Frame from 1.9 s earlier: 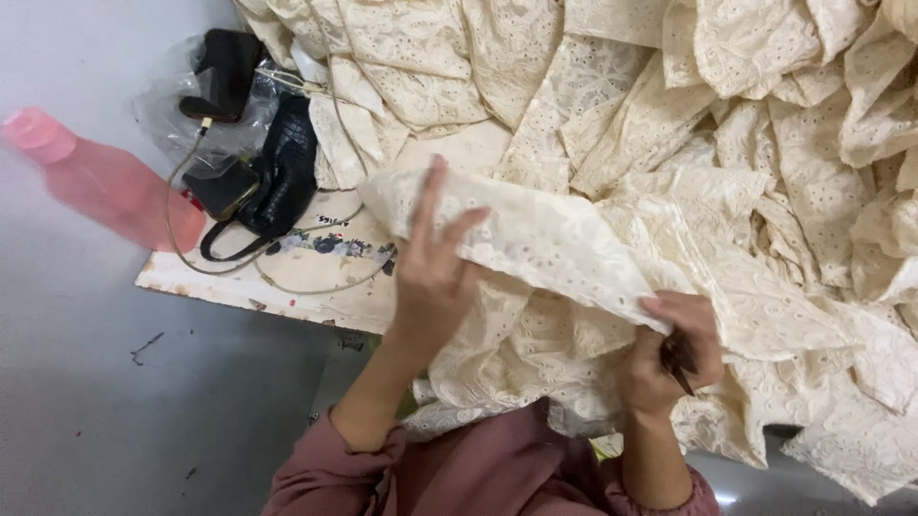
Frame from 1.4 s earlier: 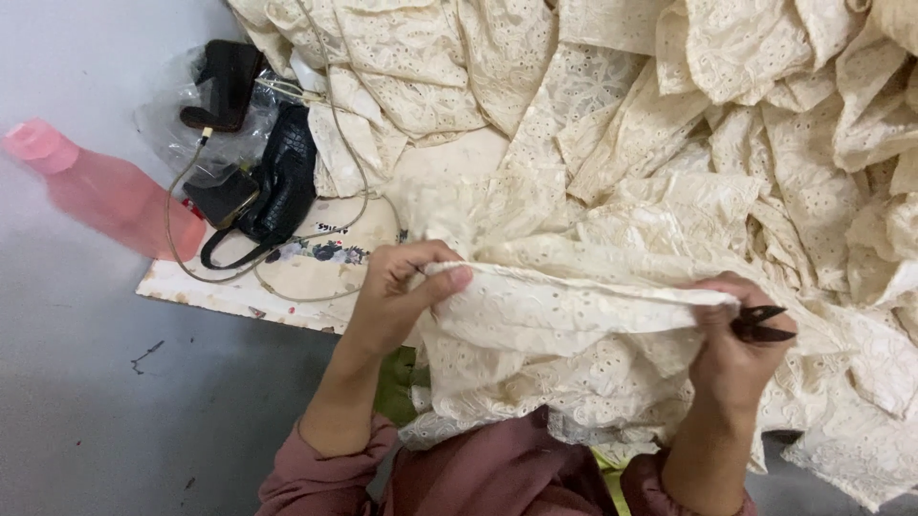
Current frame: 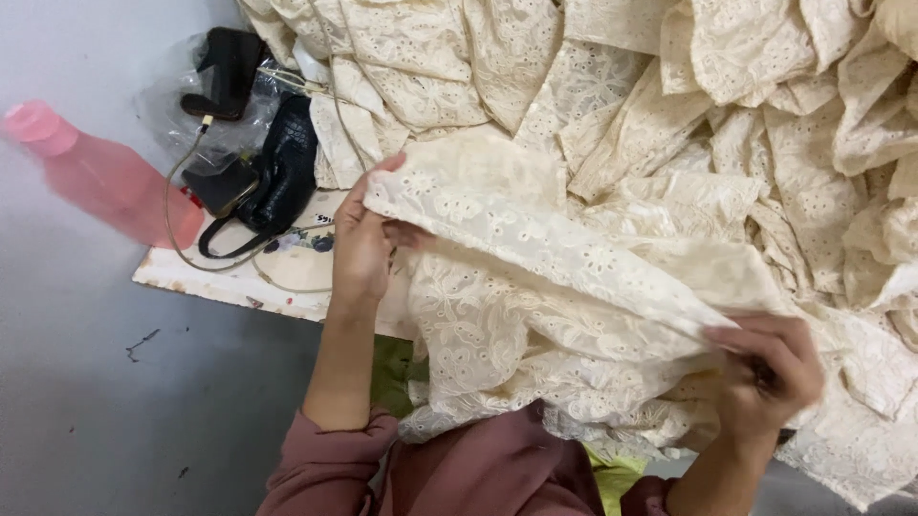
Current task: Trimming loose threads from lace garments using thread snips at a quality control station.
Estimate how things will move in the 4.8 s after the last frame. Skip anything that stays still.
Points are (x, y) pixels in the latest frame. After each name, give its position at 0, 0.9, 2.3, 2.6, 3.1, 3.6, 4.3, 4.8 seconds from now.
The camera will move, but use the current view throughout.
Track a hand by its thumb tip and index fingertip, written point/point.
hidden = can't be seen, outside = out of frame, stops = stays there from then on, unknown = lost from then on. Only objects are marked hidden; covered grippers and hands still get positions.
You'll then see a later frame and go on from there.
dark thread snips: (763, 376) (597, 258) hidden (670, 197) (615, 244) (767, 226) (742, 282) (675, 286)
cream lace garment: (574, 308) (582, 334) (580, 196) (587, 258) (559, 269) (572, 268) (581, 292) (589, 309)
left hand: (392, 186)/(402, 161) (515, 285)/(513, 247) (397, 83)/outside (379, 249)/(388, 76) (361, 282)/(365, 124) (329, 292)/(314, 169) (357, 204)/(354, 138) (538, 277)/(548, 263)
right hand: (735, 331)/(717, 337) (542, 281)/(521, 252) unknown

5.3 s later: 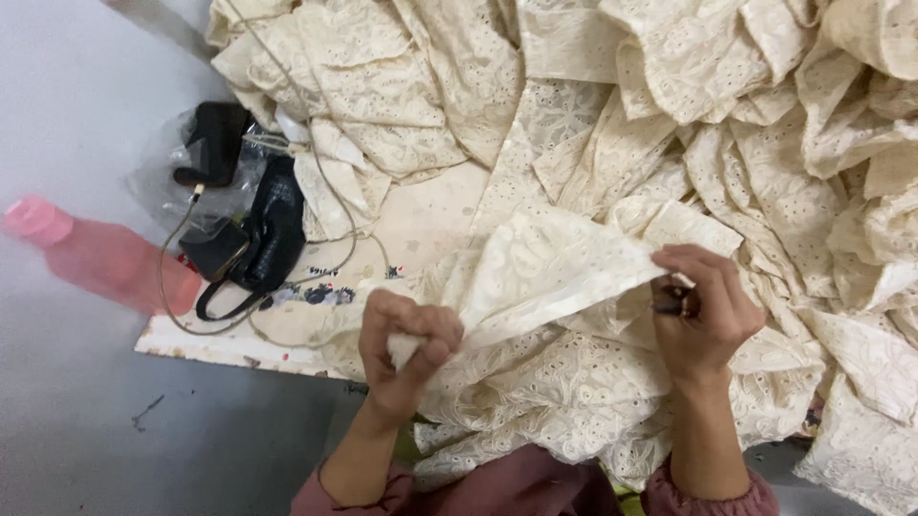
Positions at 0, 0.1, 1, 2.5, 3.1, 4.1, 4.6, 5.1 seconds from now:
dark thread snips: (674, 300) (667, 307) (656, 340) (605, 328) (688, 387) (641, 413) (659, 427) (618, 380)
cream lace garment: (567, 344) (568, 341) (558, 342) (554, 329) (578, 339) (573, 337) stops
left hand: (444, 338)/(429, 335) (471, 354)/(456, 337) (573, 331)/(573, 311) (557, 338)/(558, 324) (532, 326)/(540, 326) (532, 331)/(510, 306) (548, 353)/(566, 344) (539, 346)/(548, 311)
right hand: (670, 255)/(658, 260) (667, 261)/(655, 264) (588, 317)/(599, 311) (597, 335)/(599, 316) (647, 342)/(629, 353) (585, 376)/(578, 384) (586, 392)/(580, 385) (610, 422)/(596, 379)

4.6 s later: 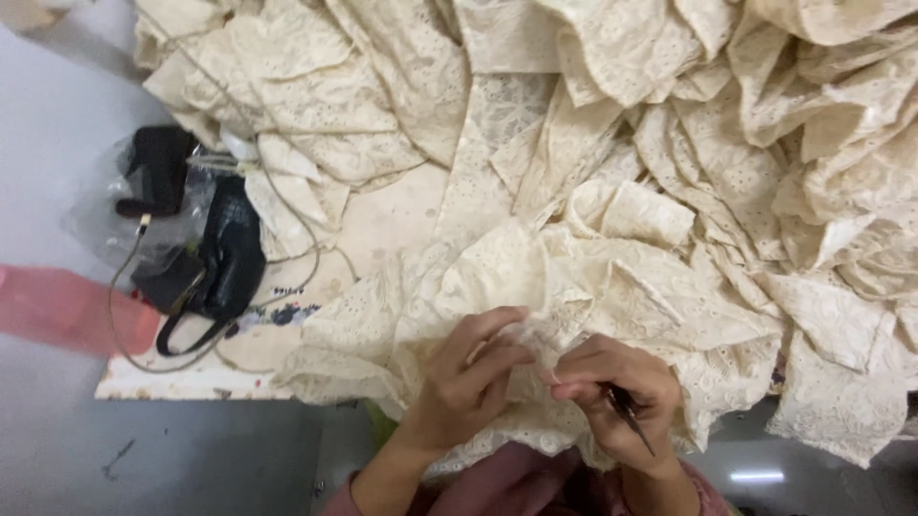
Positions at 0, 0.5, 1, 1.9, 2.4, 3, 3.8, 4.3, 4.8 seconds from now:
dark thread snips: (627, 411) (586, 369) (557, 322) (630, 232) (737, 245) (724, 282) (772, 375) (672, 283) hidden
cream lace garment: (545, 322) (543, 326) (538, 323) (478, 321) (504, 326) (523, 340) (543, 341) (526, 343) (575, 197)
left hand: (517, 350)/(533, 339) (507, 345)/(511, 310) (496, 343)/(500, 307) (221, 234)/(246, 213) (392, 315)/(346, 290) (312, 271)/(314, 251) (552, 321)/(549, 308) (374, 307)/(382, 312) (538, 168)/(491, 128)
right hand: (555, 386)/(550, 379) (580, 413)/(566, 371) (565, 326)/(569, 315) (606, 207)/(611, 202) (736, 192)/(732, 189) (671, 285)/(669, 295) (720, 278)/(727, 310) (640, 276)/(652, 258) (807, 7)/outside

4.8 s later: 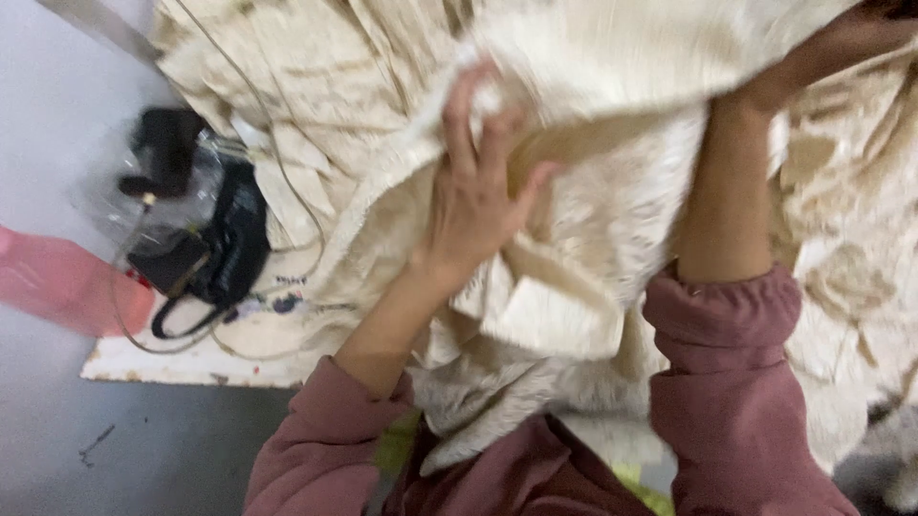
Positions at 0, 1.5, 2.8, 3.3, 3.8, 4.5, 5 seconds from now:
dark thread snips: hidden (671, 344) (650, 364) (626, 347) (648, 283) (873, 54) (657, 339)
cream lace garment: (574, 201) (525, 275) (528, 273) (536, 277) (522, 291) (576, 222) (511, 299)
left hand: (551, 165)/(511, 124) (409, 317)/(419, 340) (506, 333)/(530, 343) (494, 366)/(514, 384) (352, 283)/(323, 284) (302, 43)/(285, 45) (333, 285)/(310, 281)
right hand: (783, 46)/(840, 33) (646, 291)/(634, 310) (597, 339)/(608, 319) (577, 347)/(576, 314) (618, 288)/(632, 274) (797, 80)/(841, 83) (661, 306)/(651, 317)

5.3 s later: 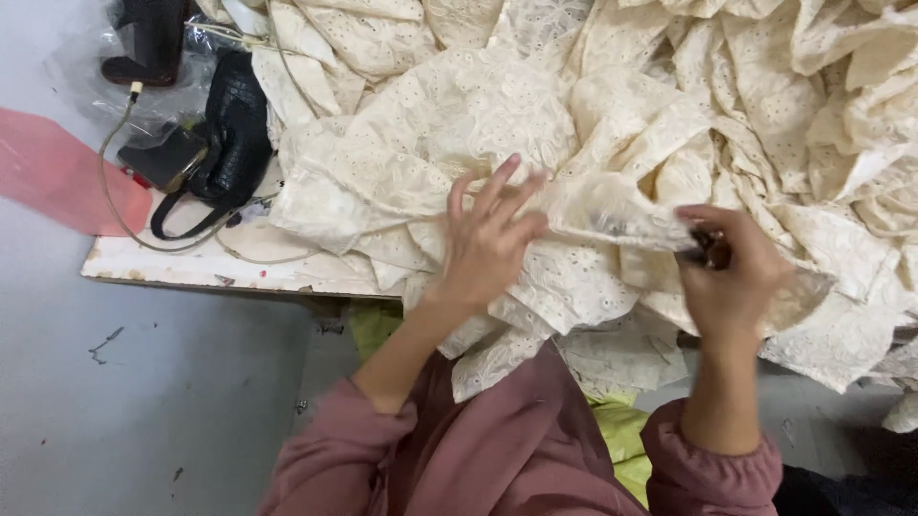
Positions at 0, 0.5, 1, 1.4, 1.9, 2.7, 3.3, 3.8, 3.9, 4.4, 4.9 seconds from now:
dark thread snips: (704, 248) (728, 257) (722, 420) (673, 285) (667, 51) (632, 109) (704, 212) (759, 104) (764, 86) (552, 268) (775, 186)
cream lace garment: (538, 215) (526, 218) (596, 352) (646, 410) hidden hidden hidden hidden hidden hidden hidden
cream lace garment: outside outside outside outside outside outside (651, 126) (644, 160) (645, 158) (662, 121) (545, 183)
left hand: (534, 220)/(554, 204) (514, 257)/(487, 210) (579, 402)/(596, 308) (668, 409)/(680, 390) (564, 119)/(563, 119) outside/(633, 42) (535, 191)/(530, 158) (471, 306)/(494, 307) (464, 306)/(481, 305) (529, 129)/(494, 77) (337, 236)/(342, 212)
right hand: (692, 222)/(693, 222) (659, 248)/(683, 197) (681, 427)/(664, 397) (658, 285)/(644, 255) (650, 39)/(666, 8) (615, 116)/(586, 74) (669, 187)/(677, 173) (727, 77)/(788, 69) (726, 85)/(782, 83) (525, 252)/(526, 254) (734, 150)/(754, 115)

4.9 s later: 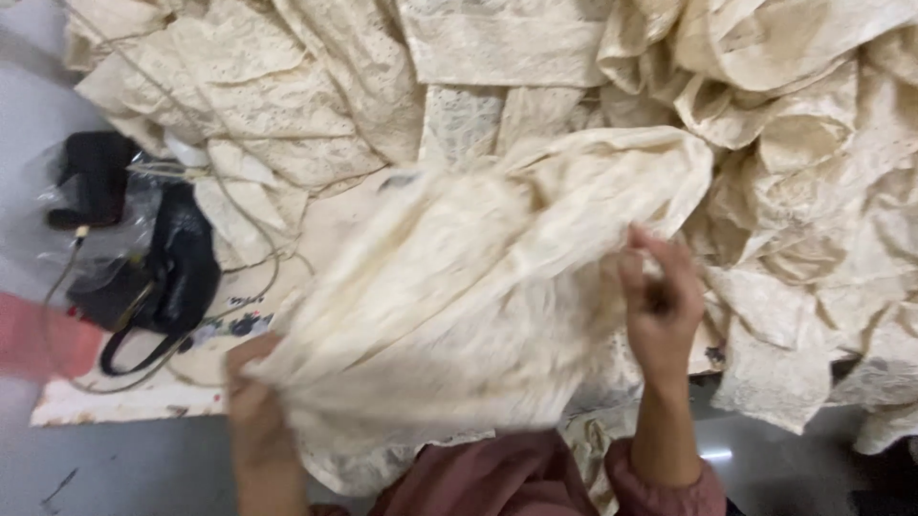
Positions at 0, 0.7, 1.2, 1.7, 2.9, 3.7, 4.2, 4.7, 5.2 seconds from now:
dark thread snips: (657, 294) (604, 244) (715, 382) (632, 362) (700, 211) (668, 258) (617, 277) (567, 295) (520, 312)
cream lace garment: (473, 294) (473, 359) (471, 256) (439, 356) (470, 333) (481, 309) (474, 330) (490, 232) (458, 288)
left hand: (283, 373)/(287, 346) (452, 364)/(433, 282) (332, 298)/(315, 268) (425, 398)/(386, 351) (383, 329)/(384, 292) (369, 327)/(331, 256) (457, 337)/(465, 298) (499, 233)/(502, 143) (369, 228)/(340, 222)
right hand: (619, 264)/(628, 235) (564, 241)/(560, 216) (719, 349)/(728, 364) (593, 337)/(605, 293) (676, 200)/(673, 185) (618, 245)/(635, 235) (625, 258)/(641, 238) (777, 257)/(756, 264) (483, 302)/(493, 258)

